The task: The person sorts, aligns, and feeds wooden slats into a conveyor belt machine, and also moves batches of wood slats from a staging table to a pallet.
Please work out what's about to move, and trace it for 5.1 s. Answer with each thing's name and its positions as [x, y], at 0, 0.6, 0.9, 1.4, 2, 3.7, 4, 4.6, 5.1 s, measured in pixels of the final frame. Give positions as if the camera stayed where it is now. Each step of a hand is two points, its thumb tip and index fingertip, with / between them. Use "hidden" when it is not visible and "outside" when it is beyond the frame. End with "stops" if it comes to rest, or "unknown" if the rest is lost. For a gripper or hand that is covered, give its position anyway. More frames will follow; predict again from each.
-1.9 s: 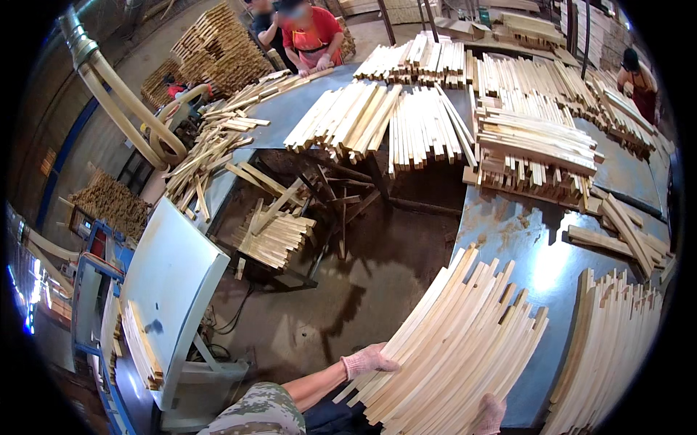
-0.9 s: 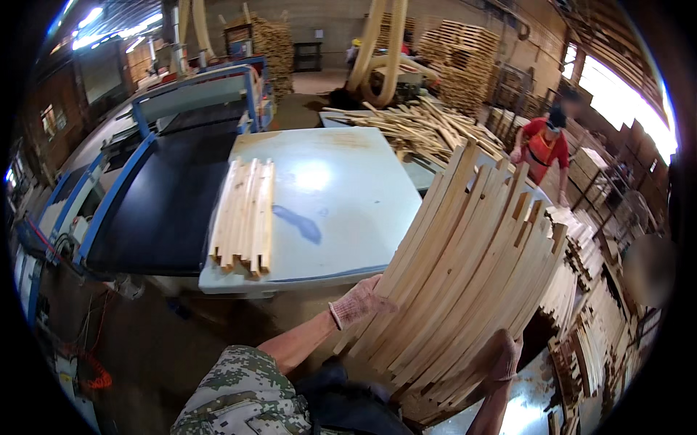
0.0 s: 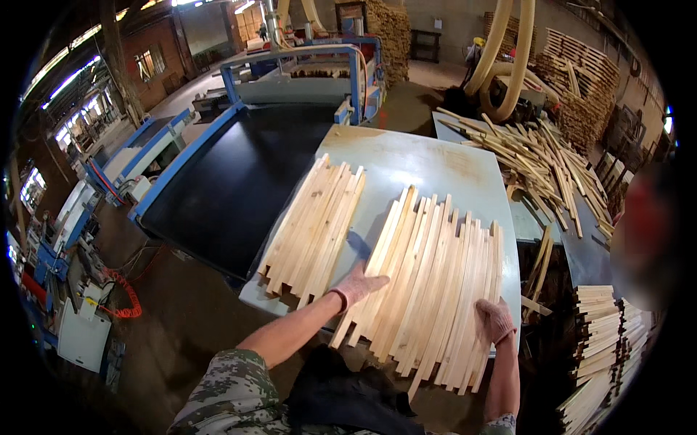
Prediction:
wide batch of pale wooden slats: [427, 288] [398, 262] [354, 246] [245, 213] [219, 206] hidden hidden hidden hidden
small batch of pale wooden slats: [311, 228] [310, 227] [277, 218] [206, 199] [185, 191] hidden hidden hidden hidden
left hand: [388, 279]/[359, 266] [303, 229]/[285, 210] [268, 218]/[254, 207] [200, 201]/[192, 193] [180, 201]/[173, 193] [497, 421]/[495, 420] [517, 413]/[512, 413] [552, 378]/[546, 377] [565, 365]/[559, 365]
right hand: [481, 301]/[483, 292] [454, 272]/[457, 267] [411, 259]/[418, 255] [283, 220]/[295, 217] [227, 206]/[251, 210] outside outside [540, 405]/[537, 409] [569, 380]/[564, 388]

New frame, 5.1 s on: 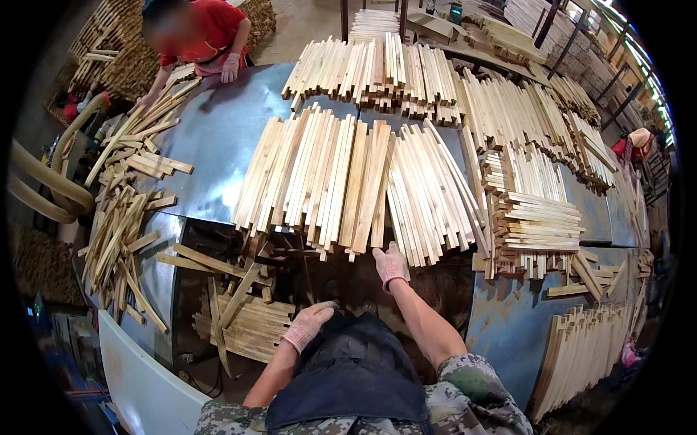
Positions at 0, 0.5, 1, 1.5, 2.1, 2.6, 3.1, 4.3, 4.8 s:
left hand: [330, 310]/[331, 302] [284, 223]/[273, 213] [293, 211]/[281, 201] [292, 212]/[281, 201] [293, 212]/[281, 202] [296, 213]/[282, 203] [264, 215]/[244, 196] [254, 237]/[246, 202] [266, 186]/[253, 162]
right hand: [376, 250]/[389, 248] [373, 230]/[382, 225] [367, 232]/[376, 227] [352, 230]/[378, 217] [350, 229]/[376, 215] [352, 228]/[367, 212] [348, 225]/[371, 209] [393, 232]/[392, 220] [385, 228]/[386, 219]

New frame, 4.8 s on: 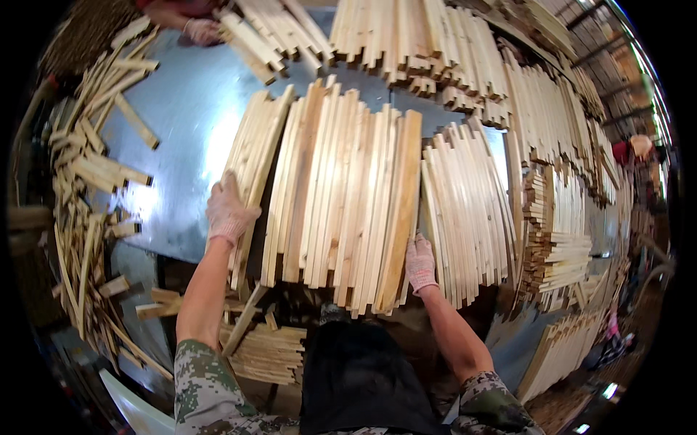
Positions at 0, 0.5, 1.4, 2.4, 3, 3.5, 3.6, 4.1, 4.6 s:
batch of pale and brown wooden slats: [338, 196] [354, 199] [345, 218] [349, 262] [349, 312] outside outside outside outside
handful of pale wooden slats: [253, 174] [322, 171] [329, 210] hidden hidden hidden hidden hidden hidden
left hand: [253, 211]/[227, 174] [348, 218]/[311, 171] [281, 240]/[266, 243] [297, 290]/[301, 293] [305, 368]/[308, 356] outside outside outside outside
right hand: [409, 251]/[409, 238] [392, 244]/[402, 232] [405, 253]/[416, 232] [416, 270]/[406, 274] [435, 278]/[419, 280] [294, 403]/[290, 401] [284, 425]/[279, 421] outside outside

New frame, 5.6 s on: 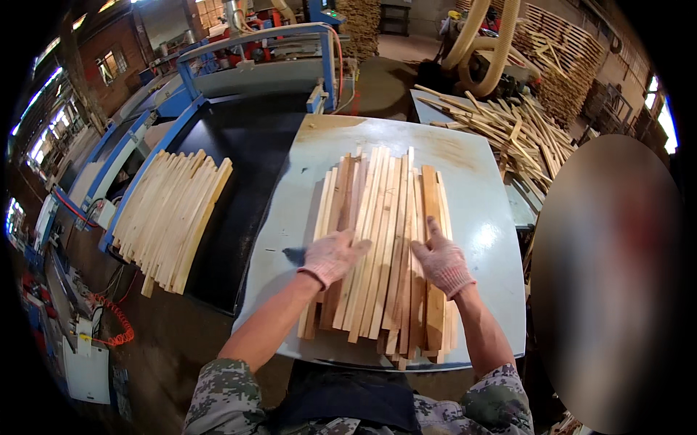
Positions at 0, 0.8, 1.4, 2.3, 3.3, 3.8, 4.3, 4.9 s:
batch of pale and brown wooden slats: [381, 252] [352, 250] [352, 250] [378, 252] [369, 258] [358, 252] [341, 251] [341, 251]
handful of pale wooden slats: [376, 239] [261, 244] [218, 224] stops
narrow bunch of wooden slats: hidden hidden hidden hidden hidden [343, 244] [344, 239] [265, 238]
left hand: [367, 243]/[348, 241] [249, 246]/[240, 240] [206, 247]/[207, 229] [346, 269]/[340, 245] [342, 244]/[332, 238] [342, 275]/[332, 262] [329, 263]/[325, 236] [250, 260]/[240, 253]
right hand: [415, 243]/[435, 221] [255, 245]/[277, 223] [221, 247]/[231, 233] [429, 285]/[458, 271] [378, 356]/[404, 345] [376, 350]/[399, 332] [351, 256]/[385, 240] [269, 254]/[301, 232]

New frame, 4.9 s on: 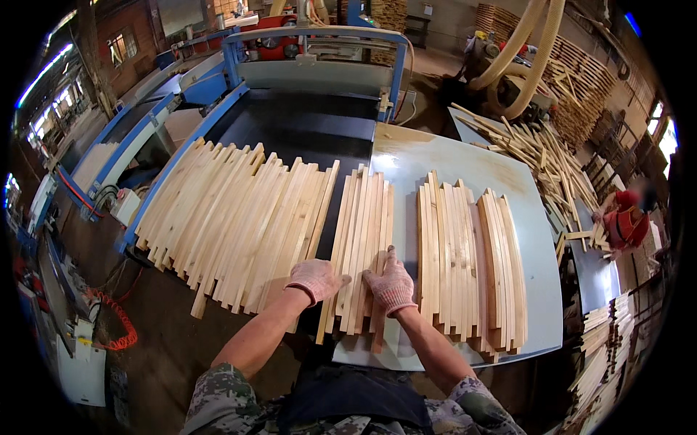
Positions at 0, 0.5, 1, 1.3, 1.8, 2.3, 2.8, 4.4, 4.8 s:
narrow bunch of wooden slats: [359, 252] [341, 243] [330, 241] [330, 241] [333, 239] [329, 240] [332, 238] hidden hidden
single brown wooden slat: hidden hidden [376, 254] [402, 251] [353, 248] [356, 250] [399, 259] [481, 187] [397, 203]
left hand: [348, 278]/[325, 268] [337, 273]/[332, 248] [340, 271]/[333, 246] [338, 273]/[332, 247] [336, 272]/[331, 247] [337, 271]/[333, 247] [354, 272]/[348, 245] [460, 268]/[452, 243] [411, 259]/[421, 258]
right hand: [366, 270]/[395, 246] [351, 252]/[383, 228] [372, 243]/[392, 222] [396, 257]/[406, 231] [348, 252]/[365, 243] [358, 251]/[370, 232] [402, 262]/[411, 241] [483, 100]/[487, 79] [428, 224]/[430, 193]

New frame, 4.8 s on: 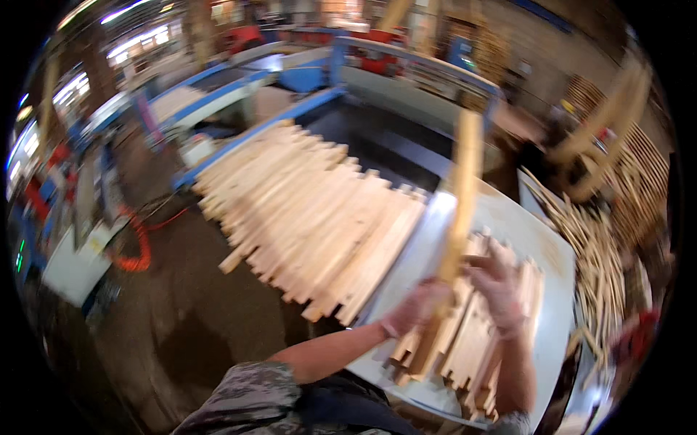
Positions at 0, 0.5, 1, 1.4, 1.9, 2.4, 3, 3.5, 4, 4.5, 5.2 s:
single brown wooden slat: [455, 239] [390, 254] [401, 328] [398, 323] [386, 327] [337, 351] [325, 429] outside outside outside hidden
left hand: [448, 294]/[456, 298] [369, 305]/[376, 305] [213, 158]/[204, 142] [199, 155]/[194, 139] [221, 175]/[231, 180] [301, 314]/[317, 317] [338, 425]/[350, 423] outside [345, 426]/[343, 420] [348, 421]/[344, 416] [306, 423]/[299, 418]
right hand: [475, 267]/[486, 241] [373, 268]/[385, 261] [393, 319]/[404, 312] [393, 319]/[393, 321] [376, 326]/[375, 331] [308, 361]/[337, 364] outside outside outside outside outside

